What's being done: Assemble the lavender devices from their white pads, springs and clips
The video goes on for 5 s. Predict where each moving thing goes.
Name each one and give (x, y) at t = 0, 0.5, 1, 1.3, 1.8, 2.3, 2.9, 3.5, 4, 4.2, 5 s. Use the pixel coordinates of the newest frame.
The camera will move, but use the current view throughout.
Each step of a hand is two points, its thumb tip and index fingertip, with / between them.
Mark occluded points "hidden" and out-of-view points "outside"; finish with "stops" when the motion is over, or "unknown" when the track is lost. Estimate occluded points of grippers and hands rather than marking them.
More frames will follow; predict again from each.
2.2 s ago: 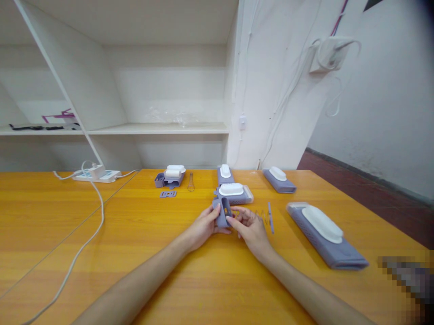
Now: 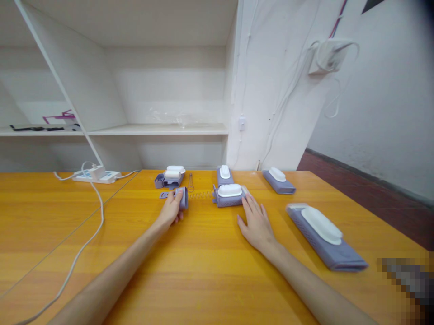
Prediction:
lavender end cap: (182, 199) (176, 198) (183, 198) (189, 199) (192, 199) (203, 198) (205, 200) (202, 195) (203, 195) (202, 195) (206, 197)
lavender slotted clip plate: (215, 194) (206, 191) (216, 201) (214, 194) (215, 195) hidden hidden hidden hidden hidden hidden
lavender device with white pad: (231, 196) (231, 196) (231, 196) (231, 195) (232, 195) (229, 198) (228, 205) (225, 205) (225, 206) (225, 205) (224, 208)
left hand: (184, 190)/(183, 196) (177, 189)/(176, 195) (184, 190)/(182, 195) (194, 191)/(189, 195) (198, 191)/(194, 195) (205, 189)/(201, 197) (205, 193)/(205, 197) (200, 187)/(199, 192) (203, 187)/(200, 190) (202, 187)/(201, 189) unknown
right hand: (243, 216)/(243, 198) (243, 216)/(242, 198) (243, 216)/(243, 198) (243, 216)/(243, 199) (241, 216)/(243, 198) (238, 217)/(239, 201) (235, 217)/(244, 198) (234, 220)/(240, 198) (234, 219)/(239, 198) stops

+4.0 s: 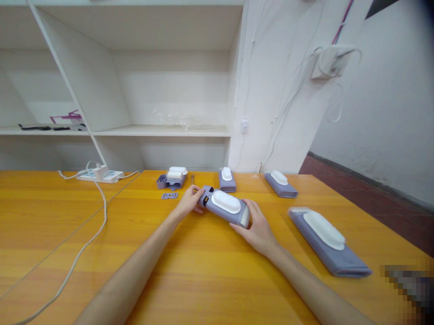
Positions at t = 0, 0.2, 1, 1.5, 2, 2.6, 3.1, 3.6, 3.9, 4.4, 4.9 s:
lavender end cap: (205, 197) (204, 197) (208, 199) (210, 200) (187, 217) (134, 255) hidden hidden hidden hidden (141, 250)
lavender device with white pad: (227, 208) (227, 207) (226, 210) (226, 210) (205, 226) (147, 229) (148, 222) (149, 215) stops
white oval brush pad: (178, 170) (178, 170) (178, 170) (178, 170) (178, 170) (178, 170) (182, 169) (183, 171) (182, 171) (182, 171) (200, 175)
white rounded insert block: (175, 175) (175, 175) (175, 175) (175, 175) (175, 175) (175, 175) hidden hidden hidden hidden (193, 179)

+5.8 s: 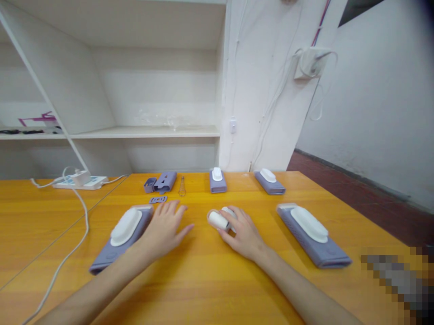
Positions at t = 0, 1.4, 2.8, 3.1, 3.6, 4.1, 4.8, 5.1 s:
lavender device body with keyhole slot: (166, 181) (168, 181) (204, 207) (205, 213) stops
white oval brush pad: (229, 214) (255, 212) stops
white rounded insert block: (219, 220) (228, 212) (235, 216) (233, 215) (234, 221) (247, 211) (240, 210) (228, 219)
translucent plastic cap: (212, 217) hidden (226, 214) (229, 206) (226, 212) (235, 210) (241, 204) (241, 204)
left hand: (191, 224)/(187, 210) (167, 187)/(161, 189) (183, 209)/(191, 209) (183, 215)/(194, 214) (212, 221)/(212, 207) (211, 225)/(210, 211) (213, 227)/(210, 212) (213, 224)/(207, 201)
right hand: (223, 230)/(219, 211) (232, 219)/(228, 204) (236, 214)/(242, 215) (238, 209)/(240, 217) (236, 211)/(230, 204) (242, 208)/(243, 204) (237, 212)/(237, 204) (226, 218)/(230, 207)

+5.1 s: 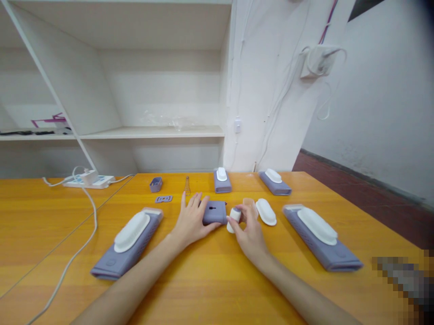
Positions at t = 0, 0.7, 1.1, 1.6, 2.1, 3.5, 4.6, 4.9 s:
white rounded insert block: (234, 219) (235, 216) (233, 215) (232, 216) (232, 216) (228, 208) (226, 203) (226, 203)
right hand: (232, 218)/(236, 208) (235, 212)/(234, 205) (231, 217)/(231, 202) (227, 230)/(232, 202) (228, 229)/(232, 201) (238, 217)/(235, 203) (255, 206)/(256, 199) (246, 216)/(243, 208)

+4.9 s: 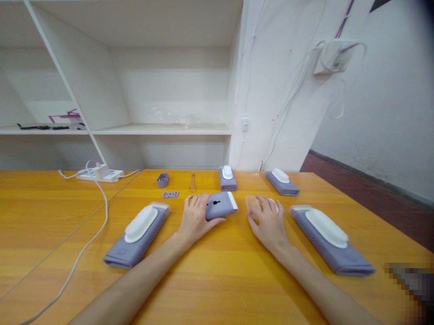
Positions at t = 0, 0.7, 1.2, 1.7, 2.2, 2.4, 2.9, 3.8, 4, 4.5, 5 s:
lavender device body with keyhole slot: (218, 205) (226, 214) (229, 217) (226, 214) (224, 220) (224, 222) (225, 227) (227, 217) stops
white oval brush pad: (273, 204) (273, 204) (273, 204) (266, 208) (232, 212) (231, 213) (222, 217) (226, 208) stops
white rounded insert block: (233, 200) (243, 214) (245, 211) (243, 213) hidden hidden hidden hidden hidden hidden hidden
translucent plastic cap: (251, 204) (248, 214) (247, 211) (245, 213) hidden hidden hidden hidden hidden hidden hidden
left hand: (223, 219)/(213, 196) (226, 231)/(222, 206) (231, 234)/(225, 210) (230, 231)/(221, 202) (230, 237)/(218, 199) (230, 240)/(219, 200) (231, 240)/(222, 203) (226, 225)/(218, 204) (227, 224)/(219, 205) stops
right hand: (252, 214)/(249, 206) (249, 204)/(246, 198) (240, 210)/(241, 200) (264, 209)/(270, 199) (235, 219)/(229, 208) (235, 219)/(229, 205) (227, 222)/(221, 209) (231, 224)/(234, 205) (231, 223)/(235, 202) (234, 216)/(236, 201) (236, 215)/(236, 202)

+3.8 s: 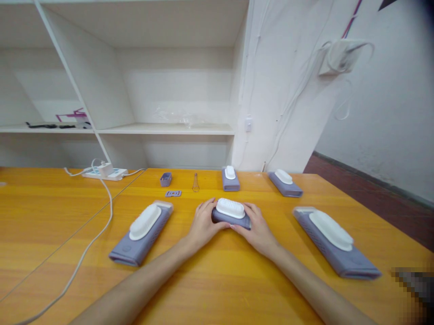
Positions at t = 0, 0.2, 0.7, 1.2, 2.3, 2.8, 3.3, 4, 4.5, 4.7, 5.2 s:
lavender device body with keyhole slot: (231, 218) (231, 218) (230, 218) (232, 219) (239, 213) (240, 212) (243, 211) (249, 212) (255, 210) stops
white oval brush pad: (231, 208) (231, 208) (230, 207) (233, 208) (243, 203) (244, 203) (247, 202) (252, 203) stops
lavender slotted clip plate: (174, 193) (174, 193) (174, 193) (174, 193) hidden hidden (184, 191) (191, 177) (213, 185) (239, 207) (230, 207)
metal coil spring: (195, 182) (195, 182) (195, 182) (195, 182) (195, 182) (195, 182) (195, 182) (197, 178) (225, 177) (257, 203) (260, 207)
left hand: (229, 225)/(221, 204) (230, 224)/(222, 205) (231, 225)/(220, 206) (232, 226)/(221, 209) (178, 194)/(179, 191) (178, 195)/(180, 192) (182, 191)/(184, 190) (199, 184)/(194, 182) (217, 195)/(217, 187) (235, 222)/(241, 210) (234, 219)/(236, 208)
right hand: (234, 224)/(237, 205) (234, 223)/(238, 202) (237, 216)/(239, 201) (239, 215)/(240, 202) (244, 216)/(243, 202) (244, 216)/(244, 201) (247, 214)/(250, 200) (247, 213)/(251, 201) (237, 224)/(233, 216) (240, 213)/(236, 209) (245, 212)/(244, 210)

